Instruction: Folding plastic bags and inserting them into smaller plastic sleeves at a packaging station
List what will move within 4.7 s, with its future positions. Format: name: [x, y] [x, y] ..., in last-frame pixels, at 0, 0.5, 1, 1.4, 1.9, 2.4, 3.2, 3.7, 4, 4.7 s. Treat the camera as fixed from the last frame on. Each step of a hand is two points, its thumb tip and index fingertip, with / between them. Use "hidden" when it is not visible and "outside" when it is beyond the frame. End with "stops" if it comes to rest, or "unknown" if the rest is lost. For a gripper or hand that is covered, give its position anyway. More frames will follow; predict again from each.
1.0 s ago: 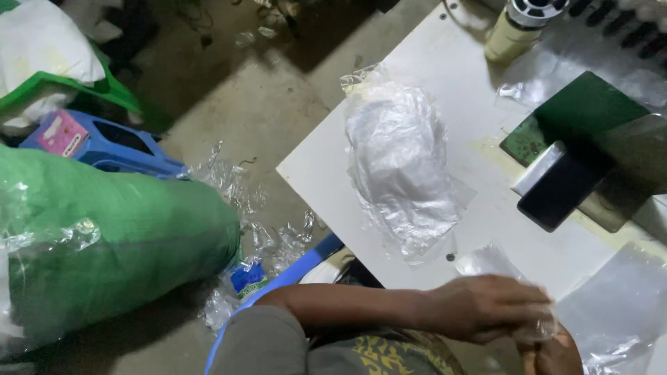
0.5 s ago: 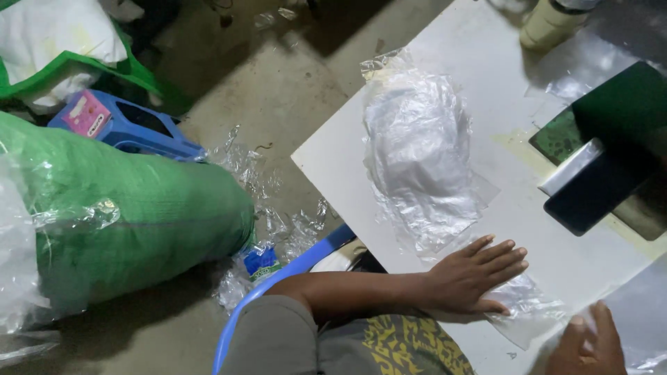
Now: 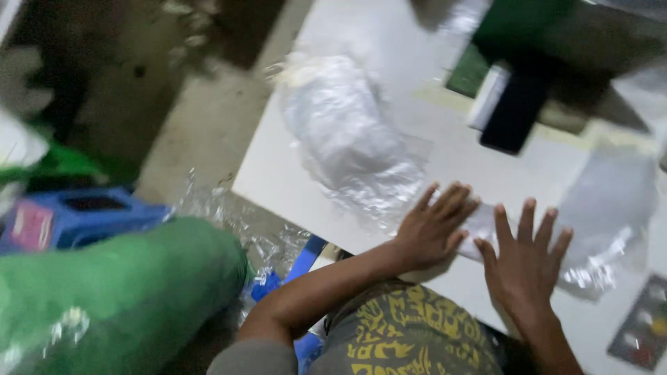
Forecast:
small plastic sleeve with folded bags: [480, 231] [465, 252] [463, 280] [496, 248] [504, 229] [525, 236] [542, 283] stops
flat stack of clear plastic bags: [604, 214] [604, 214] [604, 214] [604, 214] [604, 214] [604, 214] [584, 222] [623, 222] [540, 292] [445, 298]
left hand: [465, 235]/[478, 199] [460, 240]/[463, 220] [465, 262]/[474, 245] [489, 231]/[499, 230] [479, 242]/[509, 242] [503, 256]/[530, 255] [607, 213]/[567, 189] [650, 233]/[578, 187] [524, 265]/[535, 268] [427, 295]/[426, 307]
right hand: [474, 240]/[499, 207] [476, 248]/[485, 228] [476, 267]/[476, 264] [531, 231]/[536, 218] outside [639, 212]/[633, 199] [604, 232]/[654, 235] [643, 214]/[648, 198] [544, 309]/[553, 309] [465, 324]/[447, 287]

